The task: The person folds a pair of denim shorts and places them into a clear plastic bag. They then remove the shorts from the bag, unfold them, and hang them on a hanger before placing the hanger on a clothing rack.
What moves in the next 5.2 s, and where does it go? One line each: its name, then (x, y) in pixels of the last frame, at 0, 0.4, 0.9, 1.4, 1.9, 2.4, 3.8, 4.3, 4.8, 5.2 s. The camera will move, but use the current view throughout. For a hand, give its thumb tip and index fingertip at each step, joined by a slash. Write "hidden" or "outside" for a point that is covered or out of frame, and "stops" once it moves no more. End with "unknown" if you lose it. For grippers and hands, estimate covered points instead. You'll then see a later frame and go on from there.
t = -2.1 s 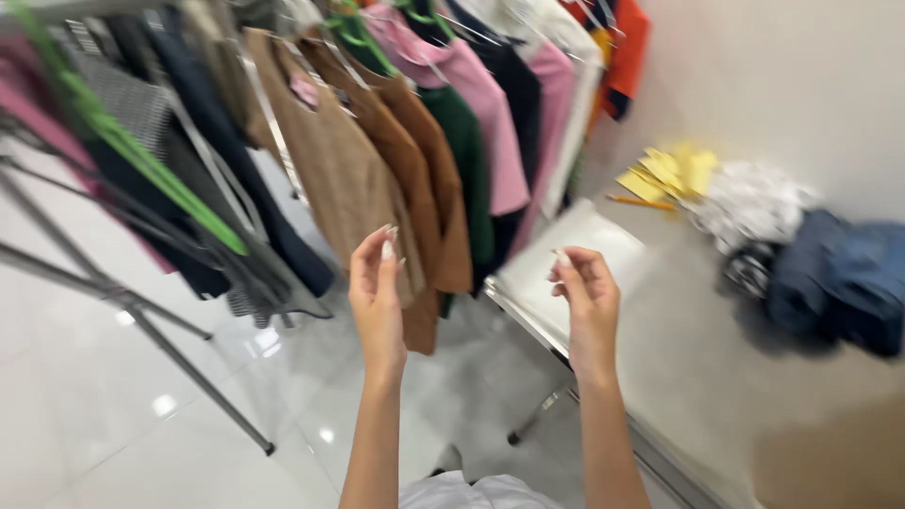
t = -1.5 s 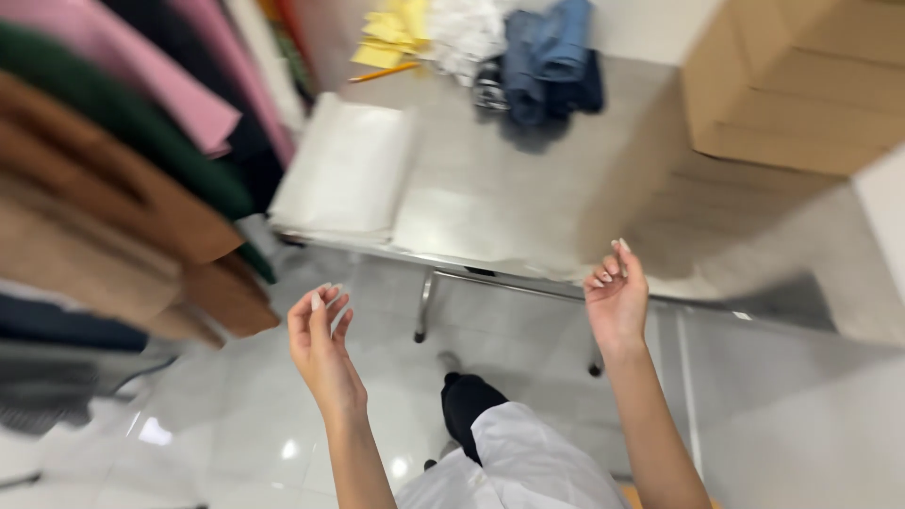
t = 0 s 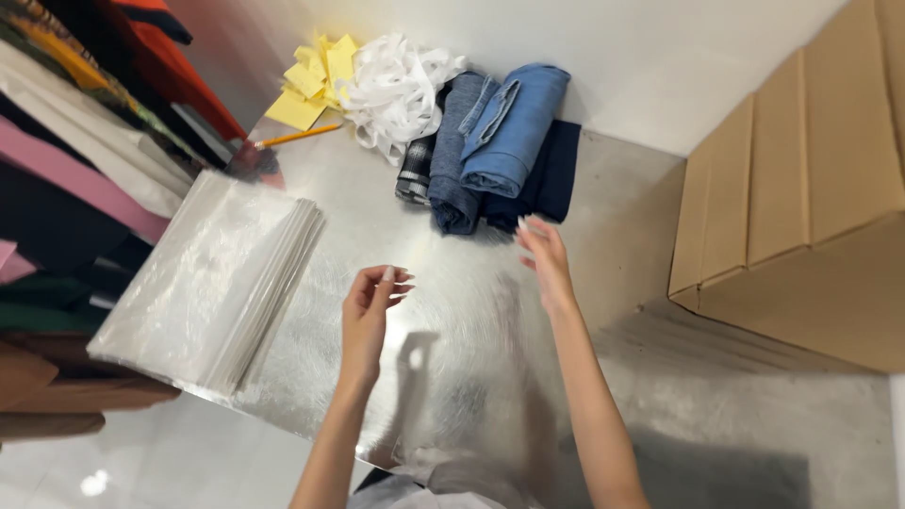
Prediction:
rolled blue denim shorts: (513, 127) (513, 127) (520, 134) (514, 166) (493, 158) (511, 144) (490, 278) (616, 420) (636, 439) (644, 440)
left hand: (390, 269)/(401, 272) (350, 271)/(363, 271) (345, 230)/(360, 235) (447, 222)/(465, 238) (470, 177)/(455, 196) (492, 160)/(482, 168) (447, 331)/(451, 286) (577, 477)/(593, 421) (539, 411)/(540, 381) (353, 316)/(357, 308)
right hand: (520, 228)/(529, 220) (499, 161)/(494, 186) (520, 157)/(510, 180) (517, 203)/(509, 213) (492, 220)/(518, 248) (490, 180)/(542, 186) (451, 304)/(517, 284) (584, 435)/(635, 438) (591, 417)/(626, 407) (521, 350)/(529, 344)

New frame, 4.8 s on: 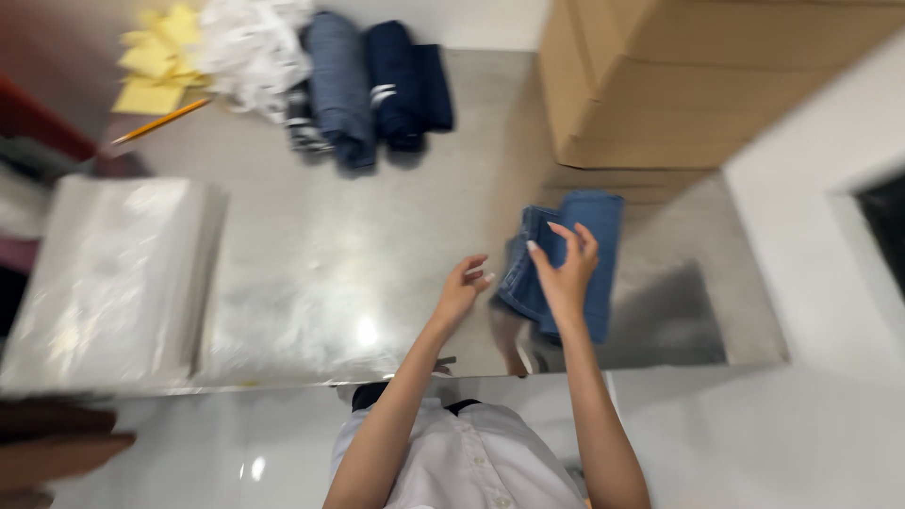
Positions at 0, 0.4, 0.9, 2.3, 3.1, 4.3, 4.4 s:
clear plastic bag: hidden hidden hidden (267, 228) (370, 260) (356, 261) (363, 259)
left hand: (493, 276)/(486, 254) (296, 252)/(298, 245) (212, 275)/(181, 260) (302, 239)/(308, 239) (360, 262)/(344, 280) (369, 265)/(356, 238) (400, 279)/(386, 255)
right hand: (530, 246)/(553, 226) (458, 215)/(463, 209) (304, 244)/(311, 223) (354, 228)/(348, 224) (424, 256)/(439, 241) (467, 265)/(472, 240) (475, 264)/(480, 244)

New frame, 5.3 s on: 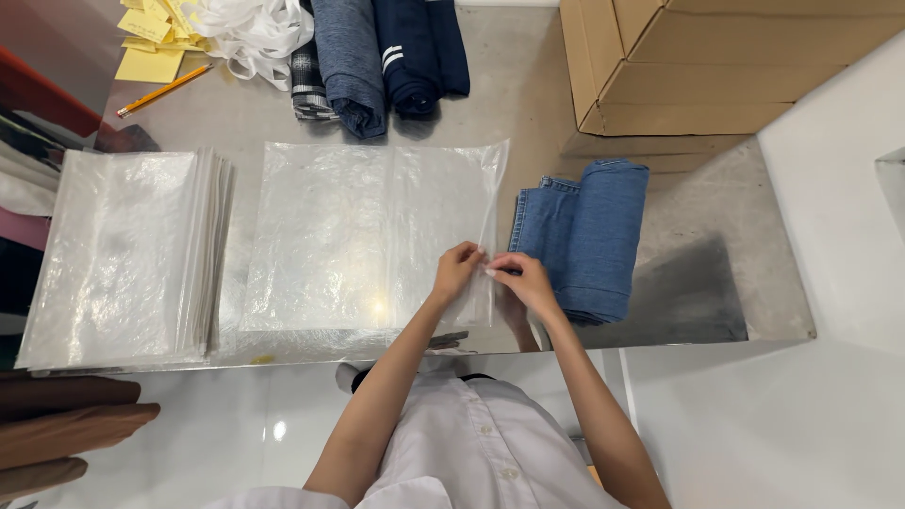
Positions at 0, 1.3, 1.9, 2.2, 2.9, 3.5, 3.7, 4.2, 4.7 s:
left hand: (486, 249)/(486, 252) (498, 277)/(496, 270) (505, 299)/(502, 289) (505, 296)/(501, 289) (505, 295)/(495, 286) (480, 276)/(477, 282) (474, 263)/(461, 268) (456, 246)/(450, 260) (455, 250)/(452, 263)
right hand: (488, 274)/(491, 263) (510, 313)/(510, 288) (518, 305)/(514, 292) (519, 305)/(513, 291) (512, 293)/(515, 288) (514, 236)/(516, 232) (491, 240)/(494, 234) (545, 232)/(564, 220) (587, 248)/(635, 239)

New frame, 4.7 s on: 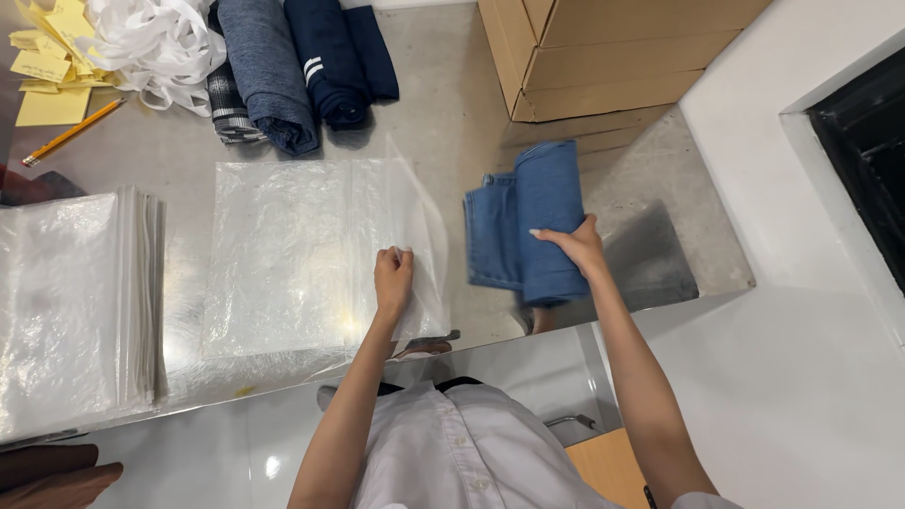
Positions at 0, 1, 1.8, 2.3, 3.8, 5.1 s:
rolled blue denim shorts: (534, 223) (501, 238) (532, 252) (504, 245) (440, 291) (404, 268)
clear plastic bag: (328, 252) (340, 249) (346, 255) (355, 251) (333, 288) (346, 281)
left hand: (407, 252)/(407, 266) (462, 259)/(453, 255) (455, 260)/(447, 235) (475, 242)/(473, 230) (375, 355)/(361, 346) (420, 372)/(422, 383)
right hand: (532, 231)/(579, 216) (482, 238)/(512, 231) (532, 271)/(546, 235) (498, 257)/(502, 225) (437, 275)/(440, 286) (407, 257)/(390, 263)

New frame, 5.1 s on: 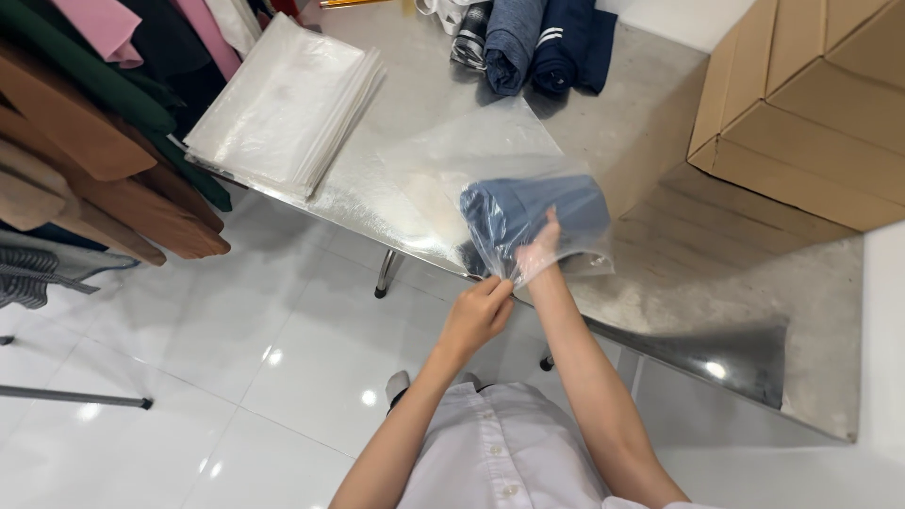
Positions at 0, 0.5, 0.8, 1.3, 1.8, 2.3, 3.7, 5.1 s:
rolled blue denim shorts: (534, 216) (518, 228) (502, 213) (496, 216) (496, 216) (494, 227) (511, 203) (517, 195)
clear plastic bag: (498, 191) (500, 203) (491, 205) (497, 204) (495, 201) (495, 222) (500, 236) (514, 240)
left hand: (505, 295)/(502, 303) (474, 302)/(470, 299) (498, 311)/(492, 307) (452, 284)/(473, 311) (458, 247)/(459, 249) (496, 252)/(480, 264) (506, 221)/(517, 228) (513, 254)/(499, 221)
right hand: (544, 208)/(521, 211) (507, 225)/(512, 229) (489, 191)/(501, 210) (556, 260)/(542, 258) (594, 251)/(595, 254) (572, 253)/(575, 270) (564, 262)/(568, 265) (590, 256)/(599, 262)

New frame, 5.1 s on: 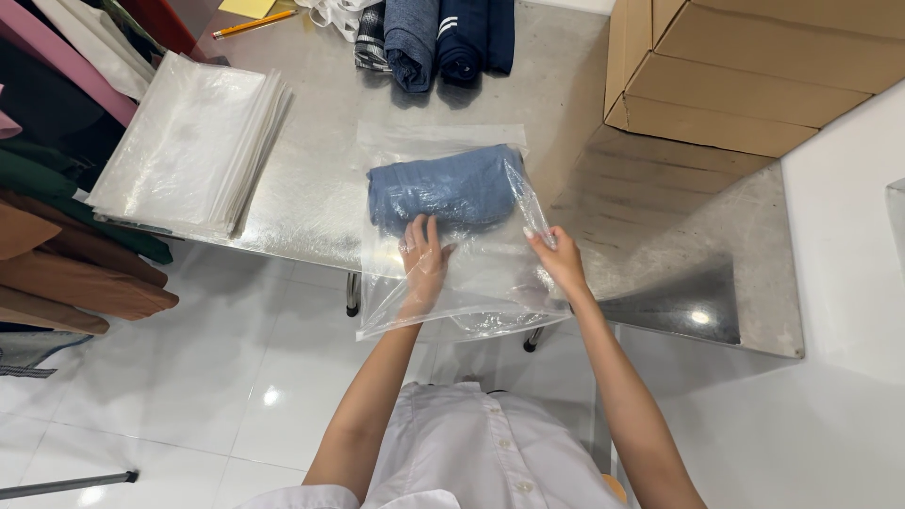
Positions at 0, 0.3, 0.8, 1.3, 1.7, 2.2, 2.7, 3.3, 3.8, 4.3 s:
rolled blue denim shorts: (444, 189) (447, 177) (451, 162) (449, 138) (454, 135) (454, 135) (454, 135) (449, 144) (453, 167) (459, 217)
clear plastic bag: (452, 233) (453, 227) (456, 222) (461, 213) (454, 213) (451, 218) (454, 211) (455, 220) (462, 233) (468, 247)
left hand: (454, 247)/(434, 218) (456, 251)/(437, 224) (480, 225)/(482, 193) (463, 201)/(478, 161) (450, 198)/(447, 167) (378, 328)/(380, 333) (357, 291)/(362, 293) (378, 242)/(376, 247) (382, 221)/(392, 237) (358, 209)/(368, 211)
right hand: (528, 235)/(540, 238) (532, 236)/(536, 234) (534, 236)/(538, 233) (533, 243)/(534, 238) (539, 236)/(542, 238) (533, 239)/(537, 238) (552, 289)/(553, 291) (537, 220)/(536, 224) (548, 205)/(533, 226) (578, 208)/(572, 211)

